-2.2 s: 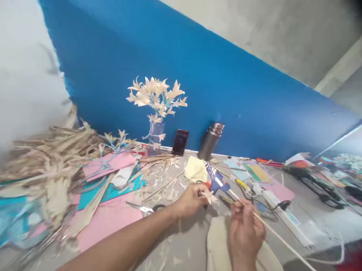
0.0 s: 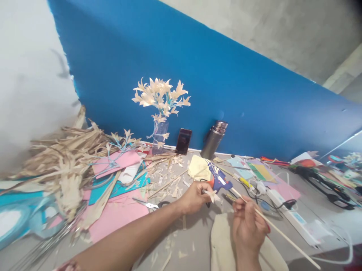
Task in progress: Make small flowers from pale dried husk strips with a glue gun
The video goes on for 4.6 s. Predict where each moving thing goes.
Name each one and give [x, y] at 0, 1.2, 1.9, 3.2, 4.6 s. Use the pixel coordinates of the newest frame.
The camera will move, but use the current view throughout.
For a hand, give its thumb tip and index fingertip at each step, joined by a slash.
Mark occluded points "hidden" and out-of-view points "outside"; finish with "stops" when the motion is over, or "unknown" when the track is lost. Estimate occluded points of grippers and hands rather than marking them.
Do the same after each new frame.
blue glue gun: [219, 180] [217, 160] [218, 171] [214, 169] [205, 188]
small husk flower: [212, 195] [202, 170] [186, 154] [187, 153] [203, 166]
long glue stick: [274, 227] hidden [264, 209] [265, 209] [259, 207]
left hand: [215, 200]/[213, 200] [208, 173]/[202, 177] [193, 159]/[189, 163] [193, 160]/[189, 163] [205, 165]/[200, 168]
right hand: [249, 201]/[242, 198] [219, 160]/[211, 161] [220, 176]/[210, 174] [212, 173]/[206, 173] [211, 168]/[207, 167]

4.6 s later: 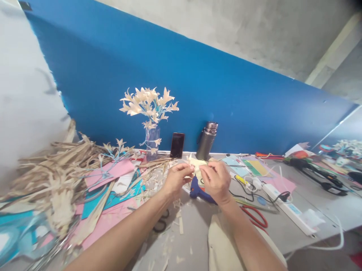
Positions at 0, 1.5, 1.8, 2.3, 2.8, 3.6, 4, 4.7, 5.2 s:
small husk flower: [195, 168] [197, 174] stops
left hand: [196, 168]/[192, 170] [201, 178]/[197, 182] [201, 178]/[197, 182] [200, 177]/[197, 182] [199, 177]/[196, 183] [194, 175]/[192, 180] stops
right hand: [203, 169]/[200, 169] [199, 172]/[200, 174] [200, 172]/[200, 174] [200, 172]/[200, 174] [199, 174]/[199, 176] [199, 176]/[201, 175] [202, 174]/[204, 179] stops

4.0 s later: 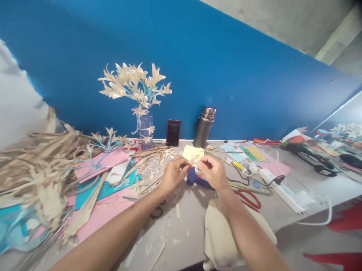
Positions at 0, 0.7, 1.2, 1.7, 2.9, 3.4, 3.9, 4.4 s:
small husk flower: [193, 164] [193, 165] [193, 164] [194, 167] [192, 166] [196, 163] [123, 207] [153, 180]
left hand: [190, 166]/[190, 170] [190, 166]/[190, 172] [188, 165]/[189, 171] [193, 169]/[193, 169] [194, 167]/[193, 171] [200, 165]/[194, 171] [131, 213]/[120, 236] [155, 192]/[151, 199]
right hand: [198, 162]/[200, 167] [197, 162]/[199, 168] [199, 161]/[199, 166] [198, 161]/[199, 167] [202, 157]/[203, 167] [197, 160]/[200, 169] [194, 166]/[198, 175] [194, 166]/[196, 173]

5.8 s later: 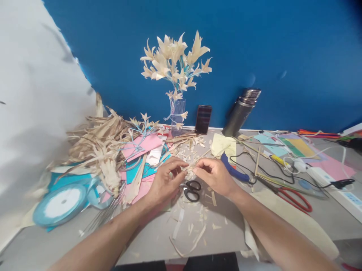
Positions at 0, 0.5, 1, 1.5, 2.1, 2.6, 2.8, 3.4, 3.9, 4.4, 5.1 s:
small husk flower: [188, 169] [186, 163] [186, 160] [185, 160] [194, 162] [193, 164] [190, 173] [190, 167] [192, 163] [261, 109] [220, 187]
left hand: [186, 172]/[190, 168] [186, 167]/[184, 174] [185, 165]/[183, 173] [185, 166]/[184, 172] [187, 166]/[184, 172] [188, 170]/[189, 170] [189, 171]/[188, 177] [187, 171]/[188, 170] [183, 168]/[185, 167] [177, 170]/[177, 173] [114, 171]/[108, 183]
right hand: [195, 170]/[198, 176] [197, 162]/[200, 173] [193, 170]/[199, 178] [193, 169]/[197, 176] [198, 161]/[202, 168] [196, 164]/[199, 172] [192, 169]/[196, 176] [192, 168]/[197, 176] [196, 163]/[200, 171] [258, 115]/[259, 122] [225, 188]/[229, 195]

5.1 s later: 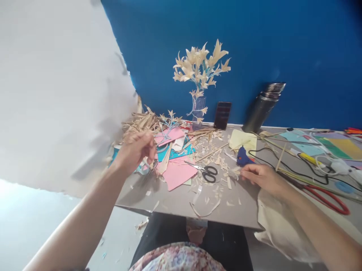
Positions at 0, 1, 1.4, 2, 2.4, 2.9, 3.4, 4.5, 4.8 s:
white tape roll: hidden hidden [153, 123] [166, 134] [166, 135] [170, 137] [173, 145] [168, 160] [169, 162]
small pink paper sheet: [169, 136] [169, 130] [170, 123] [179, 124] [177, 121] [180, 124] [180, 136] stops
left hand: [157, 140]/[153, 148] [157, 142]/[158, 145] [147, 120]/[149, 122] [161, 121]/[170, 126] [161, 124]/[170, 126] [167, 136]/[170, 126] [170, 139]/[174, 133] [180, 151]/[180, 154] [181, 153]/[182, 156]
right hand: [239, 172]/[243, 180] [238, 174]/[241, 184] [237, 177]/[236, 182] [184, 149]/[184, 138] [163, 142]/[167, 131] [165, 144]/[169, 133] [173, 128]/[173, 133] [180, 149]/[182, 149] [184, 153]/[183, 153]

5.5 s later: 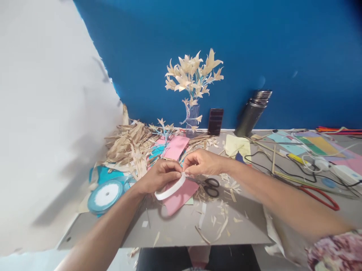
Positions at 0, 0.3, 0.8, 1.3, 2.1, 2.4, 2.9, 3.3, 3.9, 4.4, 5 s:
white tape roll: [170, 185] [148, 158] [154, 159] [158, 162] stops
short white tape strip: hidden [208, 199] [222, 161] [221, 168] [217, 168] [220, 167] [218, 167] [216, 173] [221, 163] [219, 167] [215, 170]
left hand: [186, 174]/[185, 178] [164, 153]/[164, 153] [157, 149]/[161, 144] [226, 169]/[219, 172] [218, 167]/[215, 171] [217, 164]/[212, 168] [214, 165]/[212, 166] [217, 165]/[221, 162] [218, 194]/[210, 194] [220, 172]/[217, 169] [220, 172]/[216, 175]
right hand: [188, 173]/[186, 175] [206, 192]/[206, 192] [221, 167]/[223, 171] [221, 168]/[223, 174] [221, 166]/[219, 170] [232, 156]/[223, 166] [223, 169]/[222, 174] [222, 174]/[226, 180] [226, 166]/[229, 172] [224, 169]/[226, 175] [221, 173]/[221, 178]

